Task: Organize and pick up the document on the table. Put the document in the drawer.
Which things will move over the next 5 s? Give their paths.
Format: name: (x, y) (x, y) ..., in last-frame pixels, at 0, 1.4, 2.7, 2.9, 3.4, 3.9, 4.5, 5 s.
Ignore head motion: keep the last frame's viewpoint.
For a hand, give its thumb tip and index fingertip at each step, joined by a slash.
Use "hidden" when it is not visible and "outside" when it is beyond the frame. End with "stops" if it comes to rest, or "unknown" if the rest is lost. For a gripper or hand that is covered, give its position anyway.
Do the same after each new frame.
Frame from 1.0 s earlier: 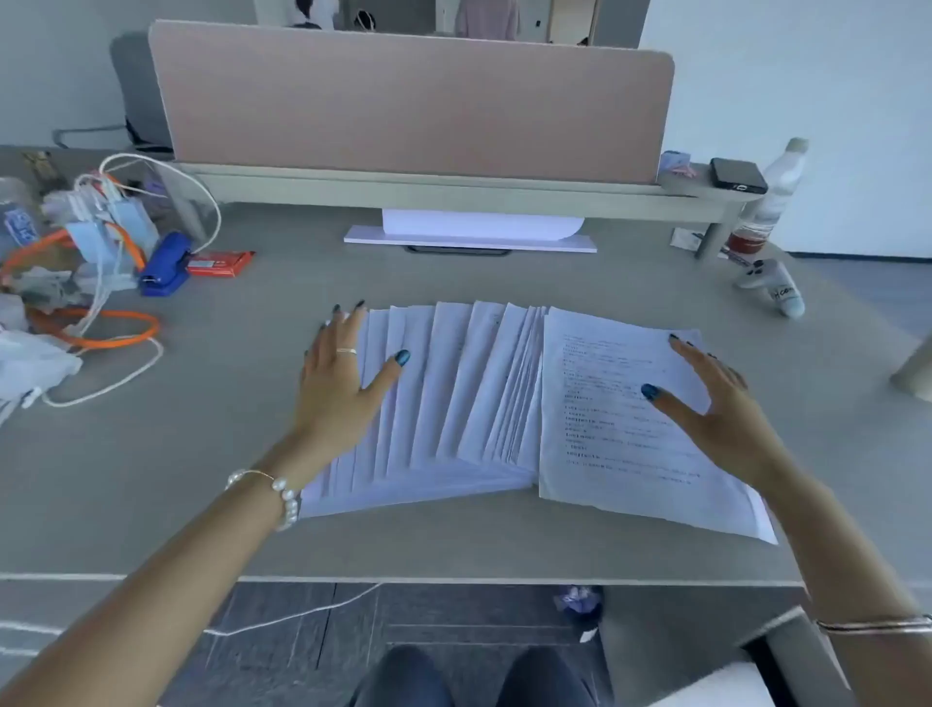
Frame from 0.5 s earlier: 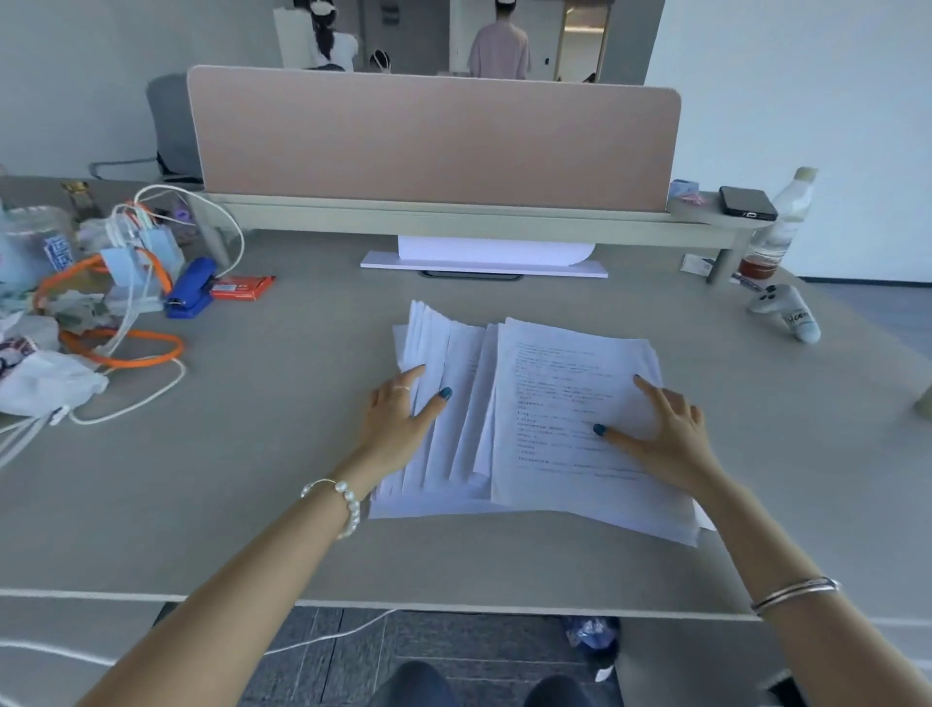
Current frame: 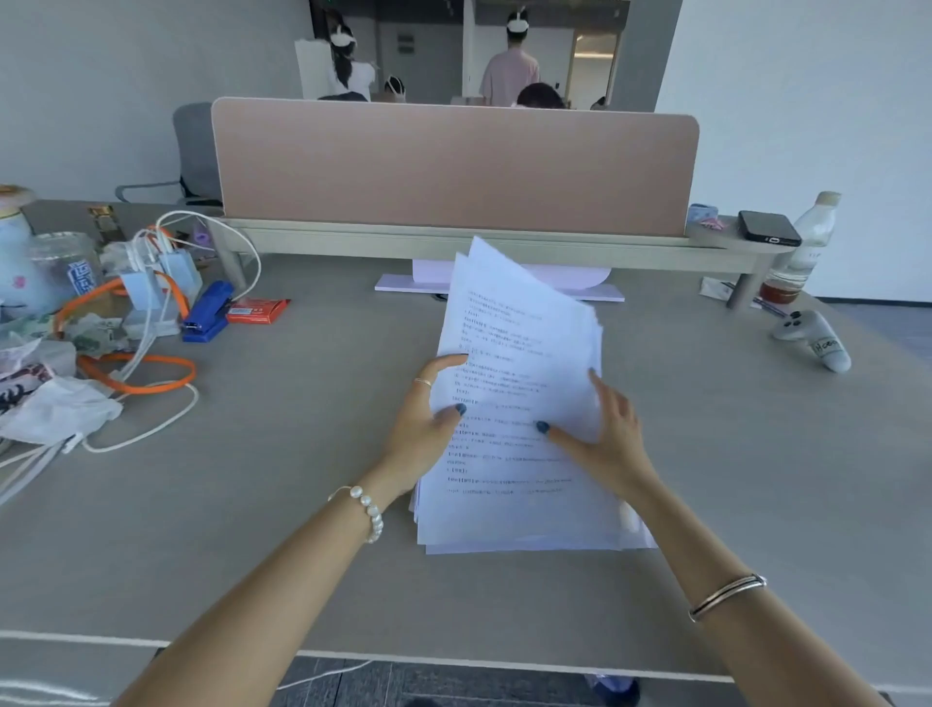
stack of printed white papers: (517, 408) (707, 365) outside outside outside outside outside outside
left hand: (459, 406)/(470, 356) (635, 393)/(628, 382) outside outside outside outside outside outside
right hand: (543, 425)/(592, 371) (798, 419)/(788, 398) outside outside outside outside outside outside

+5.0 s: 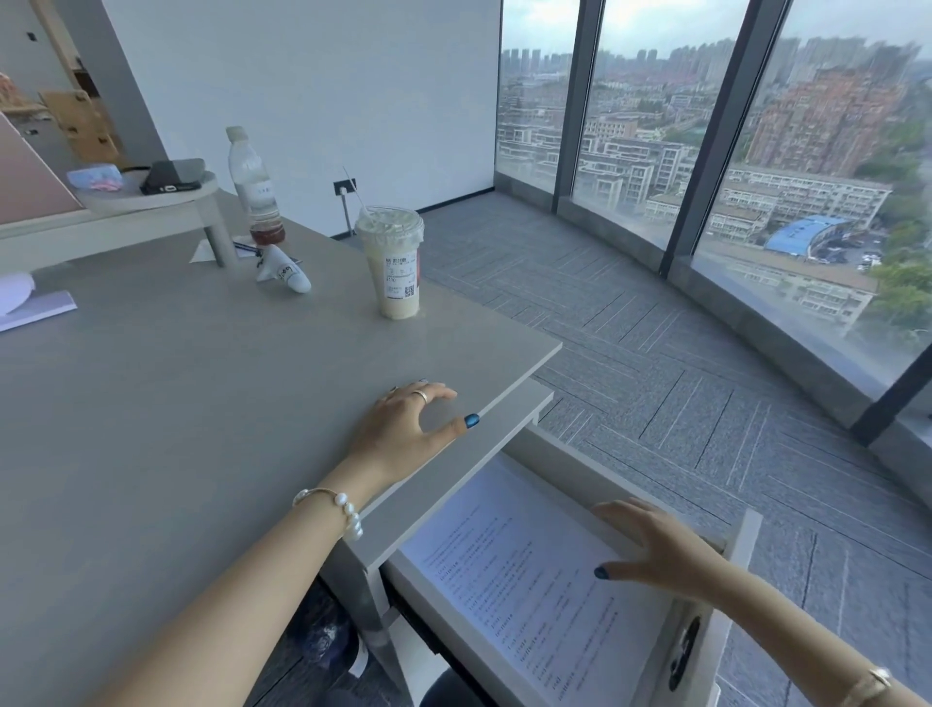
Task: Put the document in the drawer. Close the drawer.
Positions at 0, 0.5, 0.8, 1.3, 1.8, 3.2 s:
gray desk drawer: (565, 576) (565, 589) (555, 577) (513, 555) (486, 526) (468, 497)
right hand: (592, 572)/(585, 502) outside/(720, 595) outside/(692, 574) (532, 617)/(591, 508) (471, 559)/(533, 474) (431, 527)/(493, 453)

